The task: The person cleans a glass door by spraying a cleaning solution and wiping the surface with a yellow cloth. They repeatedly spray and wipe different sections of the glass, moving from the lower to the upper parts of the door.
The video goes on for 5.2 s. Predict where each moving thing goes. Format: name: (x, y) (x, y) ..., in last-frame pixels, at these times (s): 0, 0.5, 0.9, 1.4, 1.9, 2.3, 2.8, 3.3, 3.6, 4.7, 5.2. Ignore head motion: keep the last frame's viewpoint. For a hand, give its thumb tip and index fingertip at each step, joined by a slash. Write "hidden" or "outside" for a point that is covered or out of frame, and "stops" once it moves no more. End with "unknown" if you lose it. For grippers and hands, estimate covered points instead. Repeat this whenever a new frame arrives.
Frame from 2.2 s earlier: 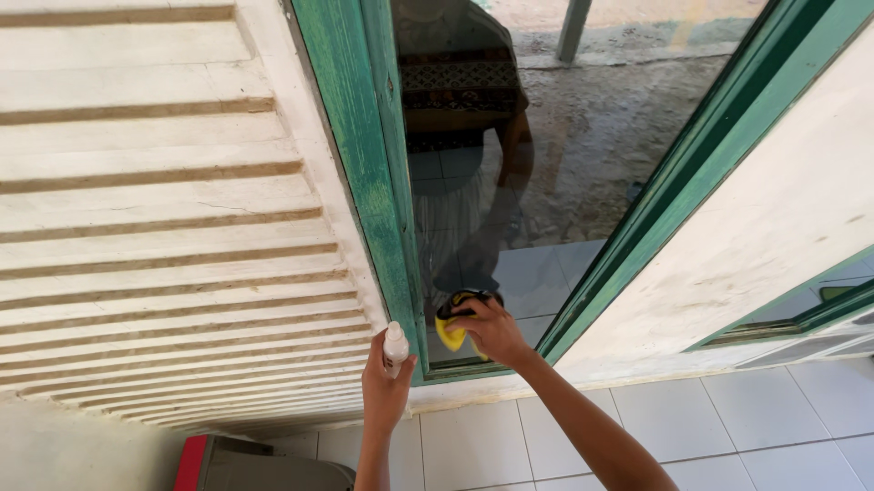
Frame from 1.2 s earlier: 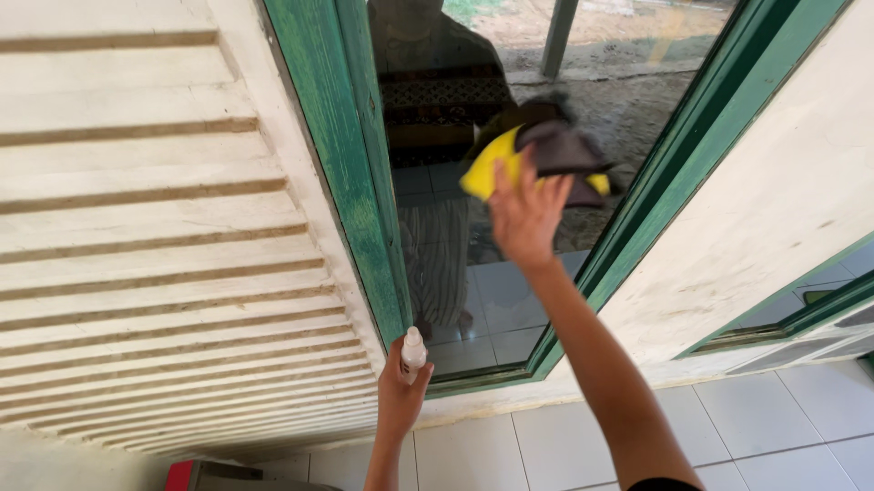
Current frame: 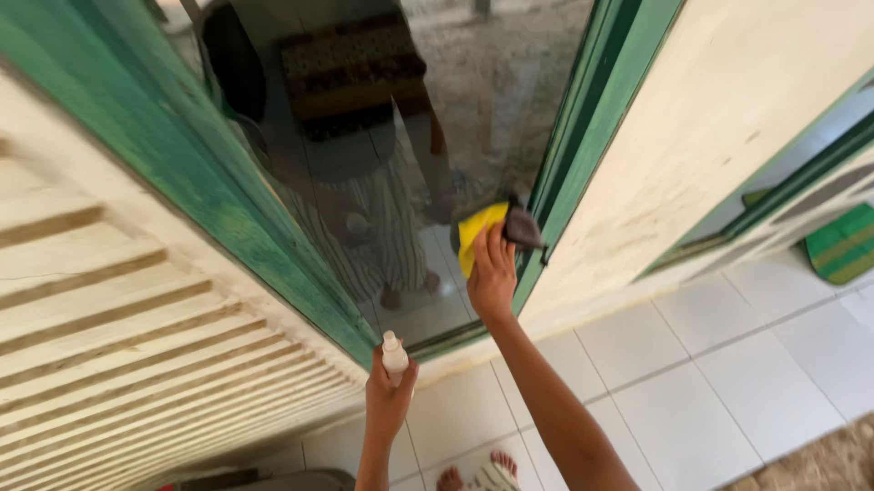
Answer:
white spray bottle: (395, 357) (429, 380) (436, 374) (426, 385) (414, 383) (403, 389) (408, 377) (379, 358) (360, 365) (400, 303) (381, 305)
yellow and gray cloth: (497, 232) (485, 305) (474, 331) (475, 310) (437, 334) (412, 348) (423, 321) (452, 259) (410, 326) (487, 123) (494, 60)
left hand: (414, 362)/(401, 344) (444, 382)/(432, 369) (448, 375)/(437, 364) (438, 385)/(429, 374) (426, 385)/(415, 372) (415, 391)/(404, 379) (420, 375)/(409, 363) (398, 358)/(383, 343) (379, 363)/(363, 347) (425, 308)/(405, 288) (408, 310)/(386, 287)
right hand: (481, 257)/(484, 233) (468, 316)/(480, 301) (461, 345)/(476, 326) (454, 324)/(448, 319) (448, 340)/(441, 336) (425, 357)/(418, 355) (434, 331)/(428, 323) (422, 283)/(425, 266) (413, 343)/(408, 327) (448, 185)/(445, 158) (446, 128)/(444, 86)

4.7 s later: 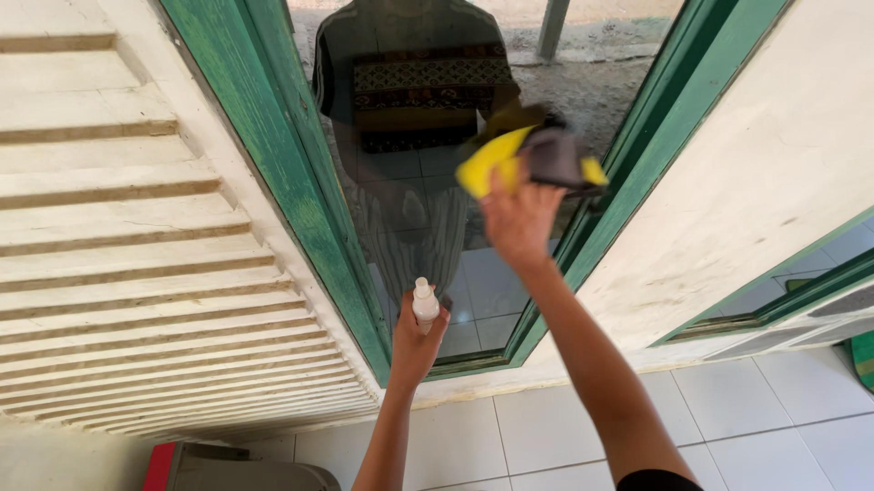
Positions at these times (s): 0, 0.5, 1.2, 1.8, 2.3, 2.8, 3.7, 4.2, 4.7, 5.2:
white spray bottle: (425, 304) (408, 301) (430, 221) (398, 183) outside hidden hidden hidden hidden hidden
yellow and gray cloth: (531, 161) (546, 109) (489, 200) outside outside hidden hidden hidden hidden hidden
left hand: (445, 313)/(431, 292) (432, 310)/(416, 287) (458, 225)/(443, 185) (432, 182)/(372, 97) outside unknown
right hand: (487, 209)/(489, 185) (495, 158)/(501, 124) (469, 234)/(459, 229) (503, 16)/outside outside unknown

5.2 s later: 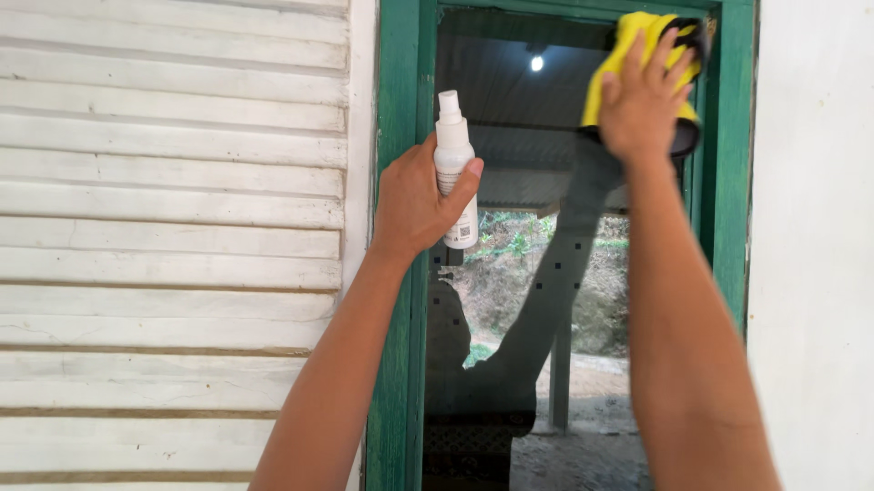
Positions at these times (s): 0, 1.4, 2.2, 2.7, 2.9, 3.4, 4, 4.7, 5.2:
white spray bottle: (455, 168) (454, 179) (435, 238) (439, 300) (444, 322) (466, 429) outside outside outside
yellow and gray cloth: (646, 82) (651, 103) (632, 158) (558, 294) (656, 253) (534, 457) outside outside (600, 469)
left hand: (477, 163)/(456, 150) (478, 181)/(456, 160) (460, 234)/(440, 214) (462, 297)/(442, 283) (467, 317)/(446, 302) (493, 426)/(459, 411) outside outside outside
right hand: (598, 74)/(629, 27) (604, 91)/(634, 51) (583, 152)/(605, 108) (528, 317)/(524, 273) (607, 267)/(614, 221) (500, 488)/(477, 446) outside/(560, 481) outside outside/(553, 475)

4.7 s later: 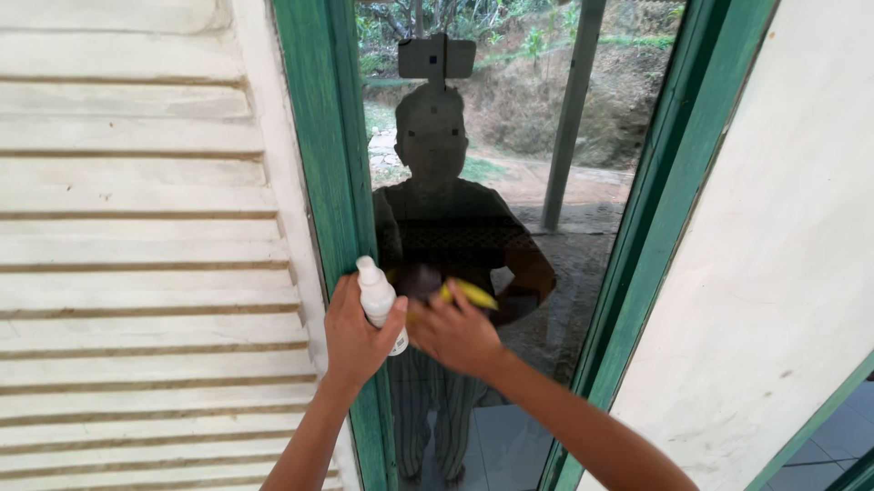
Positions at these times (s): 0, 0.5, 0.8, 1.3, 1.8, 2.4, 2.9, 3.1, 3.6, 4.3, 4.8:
white spray bottle: (380, 304) (418, 356) (421, 400) (454, 437) (438, 434) (411, 424) (409, 413) (401, 410) (415, 417) (407, 407) (430, 396)
yellow and gray cloth: (440, 292) (547, 211) (505, 393) (562, 321) (568, 299) (510, 315) (450, 363) (510, 294) (487, 357) (529, 312) (514, 346)
left hand: (405, 299)/(378, 283) (440, 363)/(415, 348) (444, 401)/(421, 389) (475, 438)/(457, 428) (460, 431)/(442, 422) (433, 422)/(416, 411) (433, 415)/(414, 403) (426, 411)/(408, 399) (440, 418)/(422, 404) (433, 407)/(414, 396) (454, 396)/(435, 383)
right hand: (415, 339)/(400, 316) (503, 251)/(501, 217) (496, 412)/(478, 393) (529, 340)/(542, 316) (531, 314)/(551, 286) (490, 339)/(476, 315) (447, 382)/(414, 369) (488, 320)/(473, 293) (489, 370)/(455, 358) (510, 335)/(489, 314) (505, 365)/(484, 345)

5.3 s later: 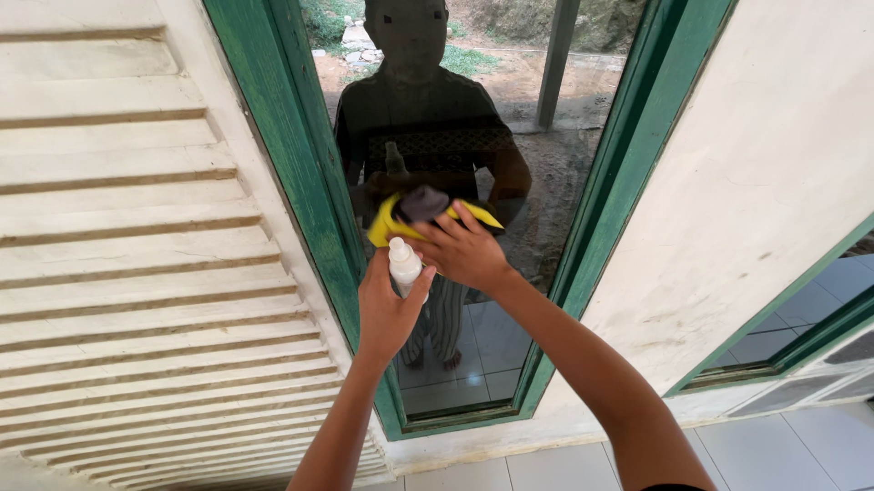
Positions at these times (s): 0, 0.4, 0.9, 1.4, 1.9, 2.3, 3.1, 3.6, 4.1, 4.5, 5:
white spray bottle: (406, 269) (376, 244) (349, 162) outside outside outside hidden hidden outside outside outside
yellow and gray cloth: (426, 218) (560, 17) (531, 47) outside outside outside hidden hidden hidden hidden hidden
left hand: (431, 269)/(410, 255) (404, 245)/(380, 230) (384, 158)/(343, 144) outside outside outside unknown
right hand: (424, 243)/(397, 220) (494, 41)/outside (482, 93)/(476, 38) outside outside unknown

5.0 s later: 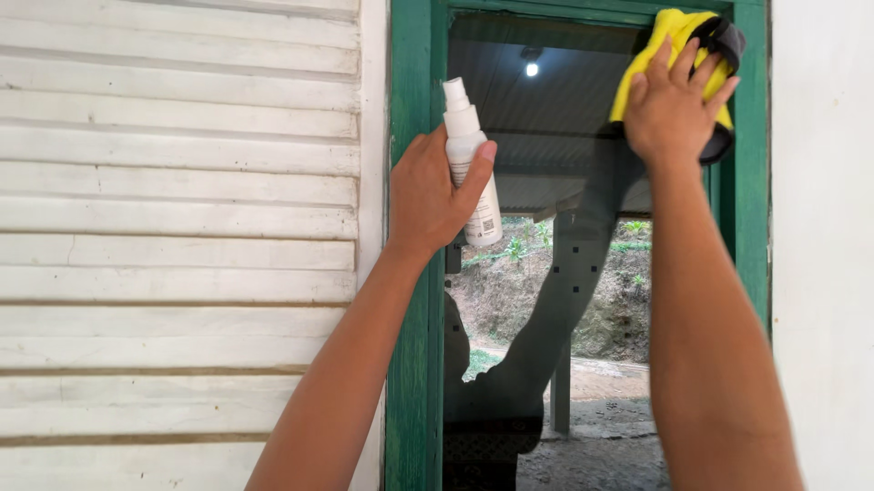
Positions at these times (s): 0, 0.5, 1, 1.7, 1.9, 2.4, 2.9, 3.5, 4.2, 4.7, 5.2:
white spray bottle: (470, 161) (470, 161) (472, 166) (475, 168) (474, 172) (472, 167) (472, 168) (470, 167) (475, 242) (483, 323) (486, 359)
yellow and gray cloth: (679, 82) (598, 80) (507, 84) (560, 107) (674, 100) (658, 106) (631, 112) (563, 82) (527, 258) (670, 204) (599, 336)
left hand: (495, 148)/(472, 145) (493, 151)/(470, 152) (496, 155)/(473, 155) (500, 160)/(476, 157) (498, 161)/(474, 158) (499, 160)/(474, 155) (496, 157)/(471, 152) (493, 158)/(469, 157) (497, 230)/(476, 223) (505, 314)/(480, 310) (501, 349)/(484, 348)
right hand: (631, 75)/(659, 36) (564, 80)/(572, 36) (493, 110)/(481, 72) (569, 127)/(536, 100) (636, 94)/(631, 49) (621, 110)/(607, 67) (604, 129)/(588, 85) (531, 85)/(534, 53) (488, 308)/(479, 253) (611, 213)/(627, 168) (559, 380)/(542, 336)

